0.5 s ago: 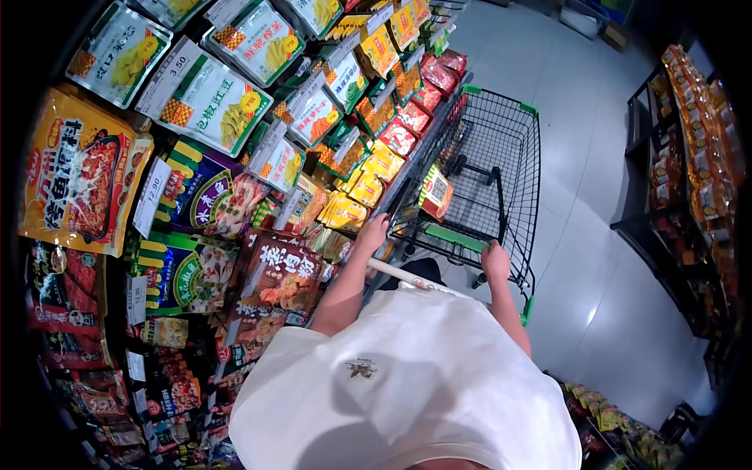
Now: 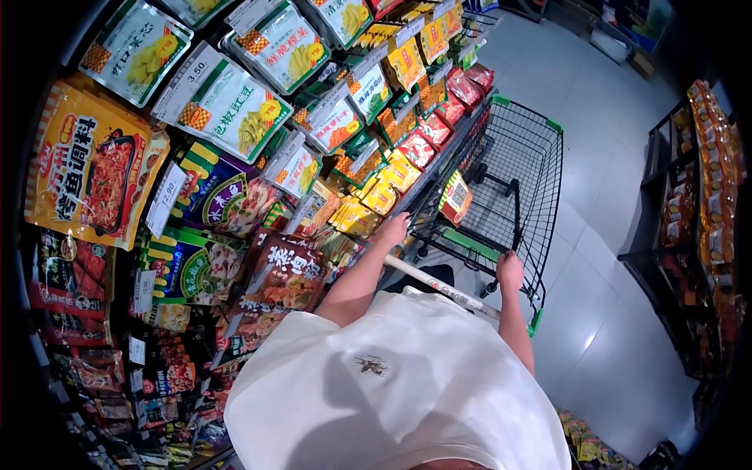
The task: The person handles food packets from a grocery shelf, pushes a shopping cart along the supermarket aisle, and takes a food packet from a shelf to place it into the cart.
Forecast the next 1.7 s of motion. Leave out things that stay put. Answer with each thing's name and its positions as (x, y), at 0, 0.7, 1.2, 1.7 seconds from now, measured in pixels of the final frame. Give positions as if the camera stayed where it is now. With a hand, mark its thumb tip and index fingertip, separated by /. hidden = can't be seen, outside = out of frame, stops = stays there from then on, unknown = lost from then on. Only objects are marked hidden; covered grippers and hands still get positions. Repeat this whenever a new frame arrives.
black wire shopping cart with green trim: (493, 202) (503, 175) (509, 160) (518, 151)
left hand: (409, 221)/(407, 214) (426, 189)/(426, 184) (436, 176)/(436, 172) (448, 164)/(446, 161)
right hand: (503, 256)/(506, 256) (514, 228)/(516, 231) (521, 216)/(523, 218) (528, 208)/(531, 211)

